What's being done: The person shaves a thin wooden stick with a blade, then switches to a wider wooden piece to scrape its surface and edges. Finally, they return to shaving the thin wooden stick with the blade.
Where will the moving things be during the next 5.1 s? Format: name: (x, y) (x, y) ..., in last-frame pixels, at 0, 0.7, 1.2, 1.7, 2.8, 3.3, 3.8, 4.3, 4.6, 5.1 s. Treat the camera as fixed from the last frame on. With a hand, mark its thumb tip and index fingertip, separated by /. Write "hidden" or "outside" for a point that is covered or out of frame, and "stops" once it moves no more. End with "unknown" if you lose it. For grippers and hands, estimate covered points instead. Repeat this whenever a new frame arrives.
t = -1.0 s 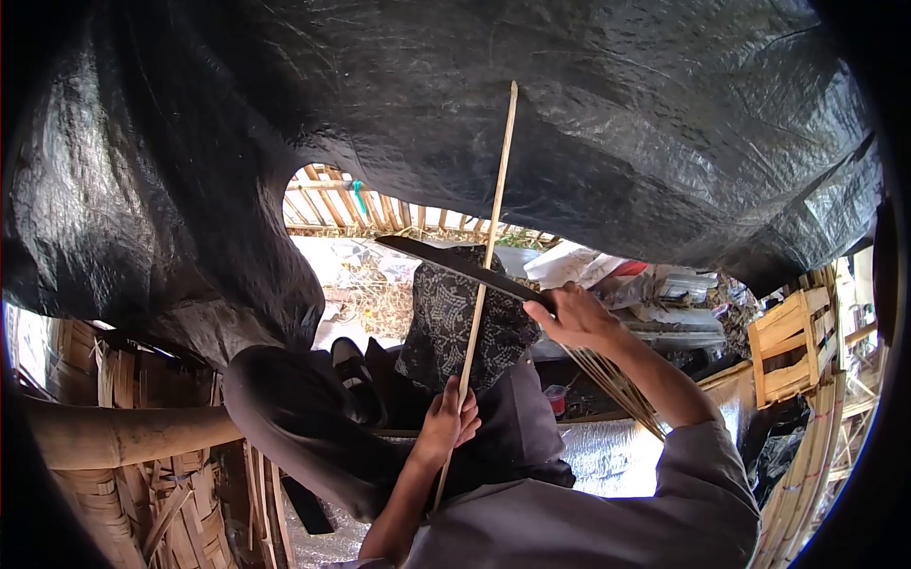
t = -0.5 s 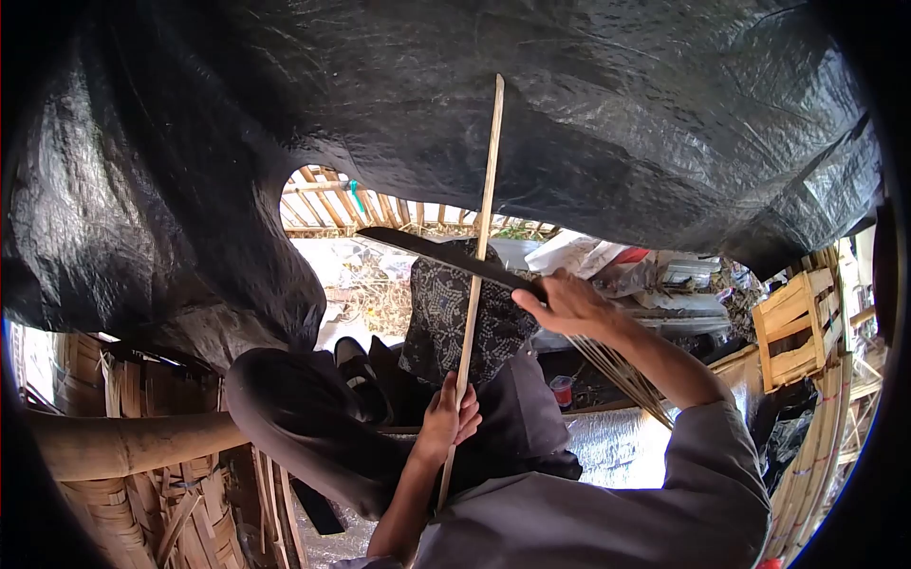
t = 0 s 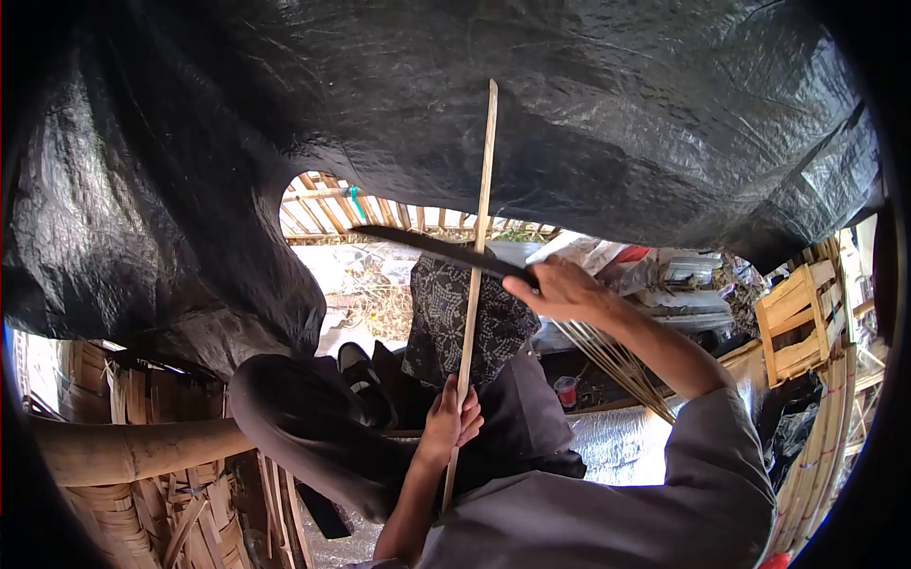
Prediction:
machete with dark handle: (454, 253) (433, 336) (434, 340) (436, 322) (418, 372) (426, 359) (437, 362) (453, 316) (452, 311) (470, 247)
right hand: (509, 290)/(541, 298) (496, 330)/(524, 308) (498, 325)/(528, 309) (499, 316)/(524, 294) (488, 383)/(524, 356) (494, 367)/(532, 348) (504, 362)/(539, 341) (515, 320)/(546, 308) (515, 323)/(550, 315) (515, 291)/(535, 293)

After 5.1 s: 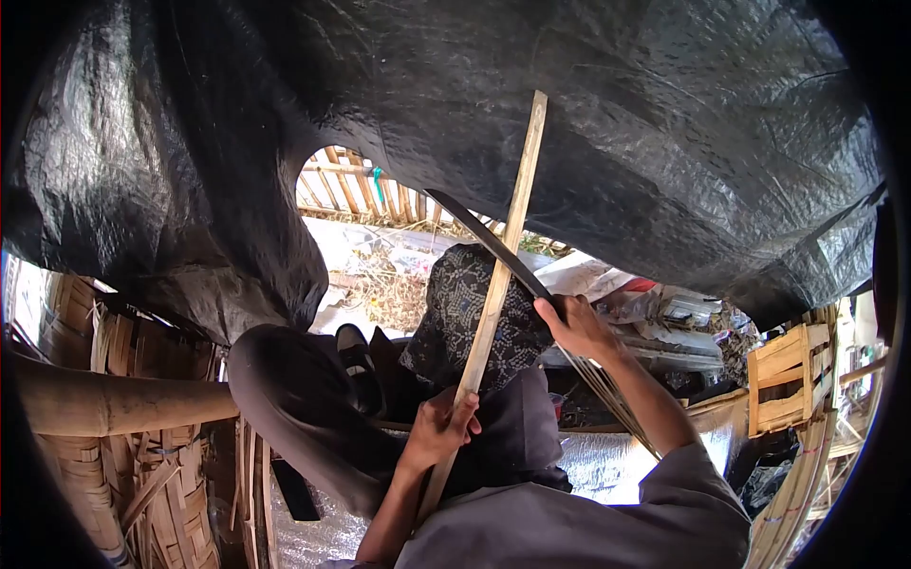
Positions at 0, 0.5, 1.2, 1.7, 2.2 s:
machete with dark handle: (501, 252) (537, 310) (552, 387) (512, 336) (495, 297)
left hand: (468, 391)/(473, 413) (471, 393)/(471, 409) (468, 404)/(464, 419) (473, 358)/(469, 368) (474, 352)/(481, 366)
right hand: (539, 303)/(555, 308) (562, 403)/(536, 385) (537, 463)/(543, 466) (543, 453)/(552, 428) (530, 402)/(554, 369)

